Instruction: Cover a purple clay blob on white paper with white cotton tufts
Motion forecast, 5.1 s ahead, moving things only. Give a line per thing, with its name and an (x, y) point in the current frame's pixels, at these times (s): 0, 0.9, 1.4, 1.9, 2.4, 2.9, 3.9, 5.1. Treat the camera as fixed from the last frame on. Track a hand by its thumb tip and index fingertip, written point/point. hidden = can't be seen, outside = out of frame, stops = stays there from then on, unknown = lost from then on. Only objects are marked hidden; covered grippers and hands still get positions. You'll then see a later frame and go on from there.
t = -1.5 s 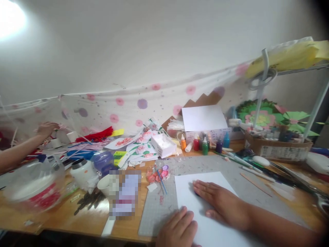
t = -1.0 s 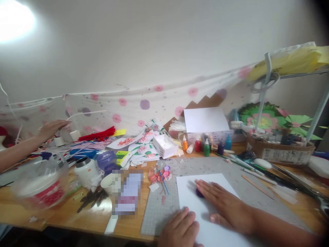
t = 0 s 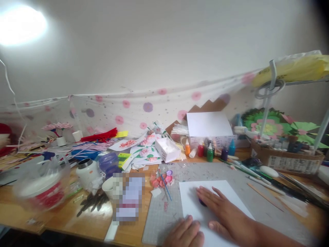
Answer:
right hand: (212, 228)/(198, 196) (215, 239)/(198, 202) (213, 230)/(199, 206) (213, 227)/(202, 211) (214, 225)/(202, 214) (212, 224)/(201, 209) (213, 223)/(200, 200) (214, 227)/(204, 218)

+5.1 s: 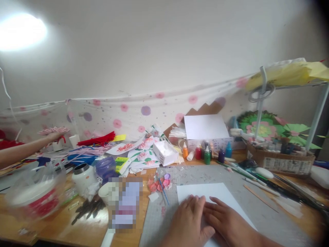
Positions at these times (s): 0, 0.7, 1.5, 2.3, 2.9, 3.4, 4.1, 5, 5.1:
left hand: (211, 235)/(204, 199) (210, 232)/(205, 205) (211, 236)/(207, 202) (211, 235)/(205, 201) (212, 237)/(207, 201) (213, 236)/(206, 200) (210, 231)/(205, 199) (206, 216)/(202, 196) (198, 206)/(197, 193)
right hand: (211, 231)/(201, 222) (211, 227)/(201, 215) (212, 227)/(199, 210) (209, 232)/(198, 200) (210, 233)/(196, 201) (210, 234)/(197, 200) (210, 234)/(196, 203) (212, 224)/(201, 217) (217, 211)/(205, 201)

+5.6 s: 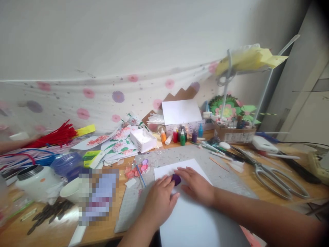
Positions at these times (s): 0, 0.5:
left hand: (177, 193)/(176, 180) (176, 188)/(170, 173)
right hand: (184, 187)/(175, 172) (179, 193)/(172, 174)

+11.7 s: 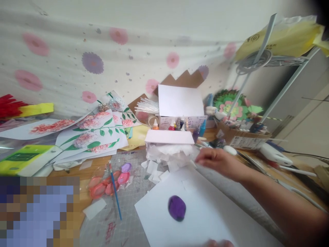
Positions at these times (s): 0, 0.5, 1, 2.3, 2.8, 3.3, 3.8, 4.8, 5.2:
thin wooden stick: (198, 161) (194, 179) (207, 170) (188, 171) (184, 175) (183, 176) (210, 148) (201, 173) (178, 183)
small white cotton tuft: hidden hidden (195, 178) (176, 192) (174, 190) (174, 189) (174, 189) (177, 174) (167, 187)
right hand: (199, 160)/(197, 164) (196, 185)/(200, 187) (200, 179)/(205, 179) (180, 176)/(182, 182) (177, 181)/(180, 190) (177, 185)/(181, 194) (206, 153)/(200, 152) (186, 175)/(186, 172) (179, 175)/(173, 186)

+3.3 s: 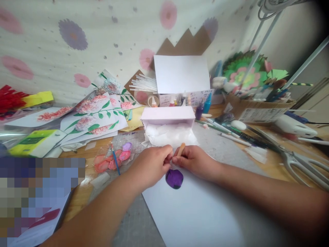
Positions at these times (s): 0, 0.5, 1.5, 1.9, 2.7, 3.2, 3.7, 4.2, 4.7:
thin wooden stick: (180, 151) (210, 121) (198, 146) (173, 158) (176, 148) (174, 148) (185, 143) outside hidden
small white cotton tuft: (172, 163) (171, 164) (173, 149) (163, 162) (168, 163) (168, 163) (167, 165) stops
left hand: (167, 163)/(167, 163) (164, 160)/(166, 163) (170, 151)/(170, 150) (156, 160)/(154, 165) (161, 168)/(161, 173) (161, 165)/(162, 170) (161, 164)/(162, 166) (158, 160)/(160, 164) (161, 152)/(158, 144)
right hand: (174, 160)/(178, 167) (205, 125)/(199, 126) (182, 150)/(181, 146) (174, 150)/(169, 160) (168, 153)/(170, 160) (168, 155)/(169, 163) (178, 145)/(182, 155) outside (182, 148)/(179, 150)

